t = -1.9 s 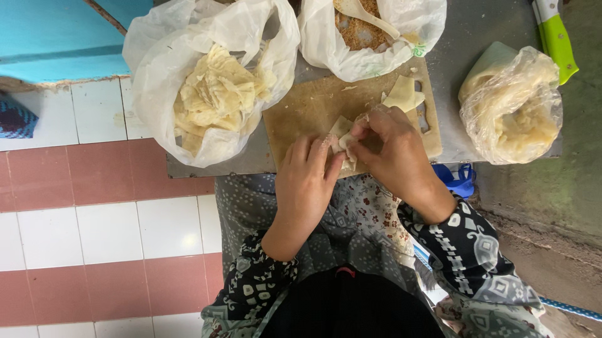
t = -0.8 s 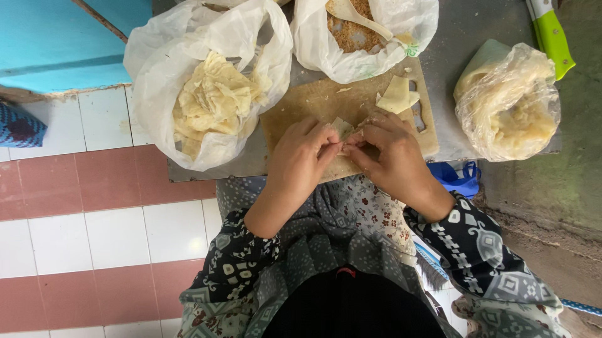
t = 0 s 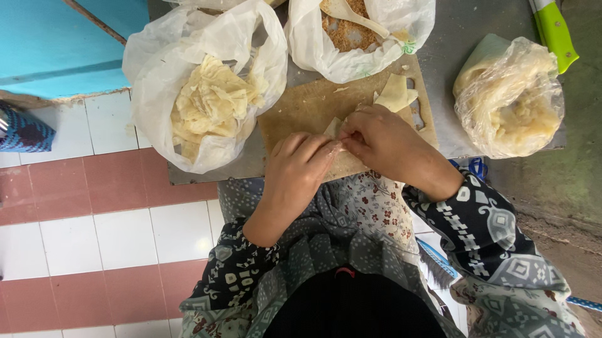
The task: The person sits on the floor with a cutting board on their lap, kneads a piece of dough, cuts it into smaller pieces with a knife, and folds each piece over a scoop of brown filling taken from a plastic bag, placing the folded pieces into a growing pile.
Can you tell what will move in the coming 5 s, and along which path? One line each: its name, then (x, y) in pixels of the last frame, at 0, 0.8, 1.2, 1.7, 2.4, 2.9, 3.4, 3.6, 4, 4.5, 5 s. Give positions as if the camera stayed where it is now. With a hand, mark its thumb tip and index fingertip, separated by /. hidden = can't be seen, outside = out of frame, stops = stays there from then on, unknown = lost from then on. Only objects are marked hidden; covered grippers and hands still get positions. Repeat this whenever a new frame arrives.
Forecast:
thin pastry wrapper with filling: (337, 133) (336, 133) (337, 130) (334, 134) (335, 122) (325, 105) hidden hidden hidden hidden hidden
pile of pale pastry wrappers: (213, 104) (213, 104) (213, 104) (213, 104) (213, 104) (213, 104) (213, 104) (198, 92) (227, 64) (229, 66) (224, 83)
left hand: (335, 156)/(337, 142) (334, 149)/(334, 125) (333, 141)/(334, 107) (334, 143)/(337, 109) (280, 99)/(244, 53) (168, 123)/(112, 106) (185, 129)/(176, 121) (193, 122)/(188, 118) (205, 97)/(200, 83) (217, 89)/(213, 68) (210, 97)/(204, 74)
right hand: (346, 143)/(350, 139) (347, 149)/(346, 134) (343, 149)/(342, 128) (341, 143)/(346, 125) (351, 139)/(337, 97) (326, 105)/(309, 49) (177, 3)/outside (213, 92)/(177, 45) (253, 26)/outside (249, 26)/outside (234, 49)/(218, 8)

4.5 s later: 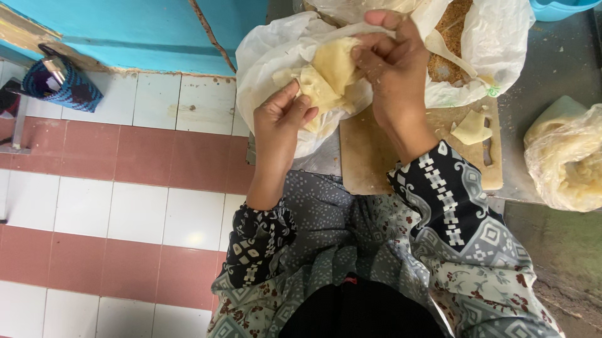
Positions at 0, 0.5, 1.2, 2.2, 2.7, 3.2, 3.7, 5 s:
thin square pastry wrapper: hidden (329, 84) (368, 148) (391, 159) (402, 162) (398, 172) stops
pile of pale pastry wrappers: (324, 80) (315, 93) (312, 99) (312, 99) (312, 99) (312, 99) (344, 86) (325, 94)
left hand: (305, 97)/(303, 78) (297, 102)/(295, 81) (354, 142)/(361, 130) (374, 176)/(383, 166) (384, 165)/(395, 153) (376, 171)/(380, 150) (324, 77)/(319, 65) (317, 58)/(317, 56)
right hand: (355, 52)/(368, 12) (337, 67)/(339, 31) (383, 138)/(385, 81) (447, 167)/(459, 152) (418, 164)/(431, 138) (378, 110)/(380, 85) (370, 67)/(379, 35) (344, 72)/(339, 31)

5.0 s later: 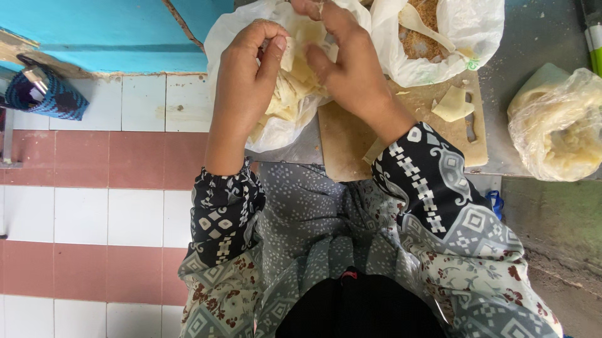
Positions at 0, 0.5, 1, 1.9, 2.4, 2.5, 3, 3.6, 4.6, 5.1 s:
small torn wrapper scrap: (287, 52) (230, 49) (342, 124) (373, 161) (371, 159) (371, 159) (376, 159) stops
clear plastic bag of pale paste: (558, 124) (558, 124) (558, 124) (558, 124) (545, 133) (543, 133) (550, 131) (542, 136) (547, 113) (547, 113)
pile of pale pastry wrappers: (293, 77) (281, 89) stops
left hand: (282, 39)/(283, 38) (208, 41)/(214, 43) (333, 127)/(334, 112) (370, 176)/(377, 160) (374, 192)/(376, 165) (376, 193)/(377, 167) (379, 169)/(378, 162) (372, 167)/(361, 148) (370, 168)/(362, 158) (370, 166)/(360, 163)
right hand: (312, 51)/(299, 7) (311, 35)/(302, 22) (342, 59)/(337, 34) (510, 168)/(509, 160) (581, 171)/(567, 162) (564, 166)/(550, 160) (600, 152)/(584, 145) (599, 157)/(568, 153) (562, 196)/(551, 159) (567, 193)/(553, 160)

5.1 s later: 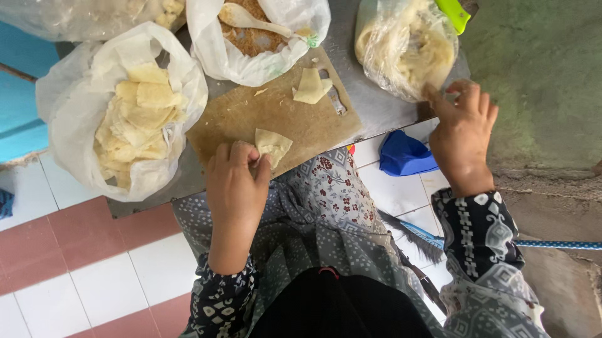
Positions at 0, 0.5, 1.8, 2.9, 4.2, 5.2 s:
thin square pastry wrapper: (272, 148) (268, 148) (267, 146) (269, 147) (262, 138) (266, 136)
clear plastic bag of pale paste: (407, 47) (411, 54) (416, 62) (417, 68) (397, 53) (397, 53)
left hand: (265, 156)/(251, 158) (268, 155)/(248, 143) (270, 153)/(247, 143) (269, 154)/(245, 143) (267, 147)/(251, 141) (268, 151)/(255, 153)
right hand: (451, 114)/(429, 88) (468, 112)/(450, 81) (453, 120)/(444, 99) (439, 129)/(425, 104) (313, 130)/(268, 117) (293, 20)/(295, 12)

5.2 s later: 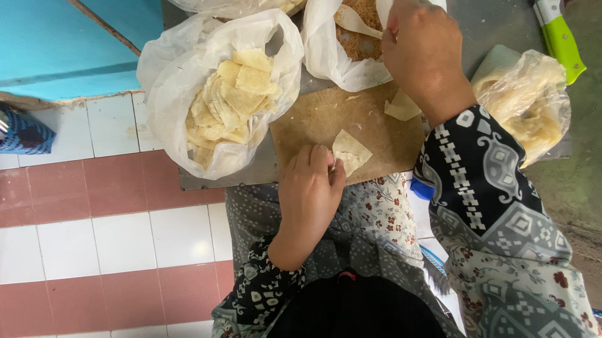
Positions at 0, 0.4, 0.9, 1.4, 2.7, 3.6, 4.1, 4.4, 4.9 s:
cream plastic spoon: (361, 25) (376, 22) (386, 21) (394, 92) hidden (352, 49) stops
left hand: (338, 163)/(327, 164) (339, 162)/(329, 159) (340, 163)/(330, 160) (339, 162)/(327, 164) (335, 164)/(333, 158) (339, 162)/(334, 159) (335, 174)/(335, 162) (335, 184)/(334, 164) (340, 158)/(330, 156)
right hand: (390, 35)/(395, 27) (413, 21)/(408, 17) (421, 9)/(415, 9) (441, 81)/(430, 81) (387, 83)/(365, 45) (361, 154)/(364, 139) (371, 181)/(363, 164) (364, 177)/(352, 158) (357, 154)/(359, 147)

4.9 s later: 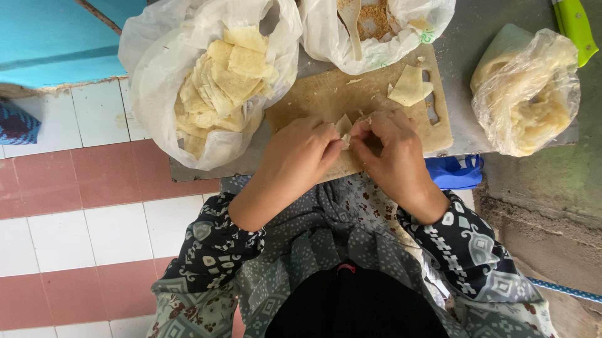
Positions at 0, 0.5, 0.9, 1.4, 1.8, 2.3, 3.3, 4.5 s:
left hand: (338, 144)/(328, 143) (334, 153)/(331, 140) (339, 149)/(332, 143) (339, 151)/(332, 139) (336, 147)/(325, 138) (334, 143)/(336, 114) (336, 132)/(345, 89) (199, 108)/(176, 83)
right hand: (356, 140)/(358, 133) (347, 142)/(351, 137) (349, 148)/(352, 137) (347, 148)/(349, 139) (343, 151)/(344, 137) (345, 147)/(349, 131) (348, 136)/(353, 115) unknown

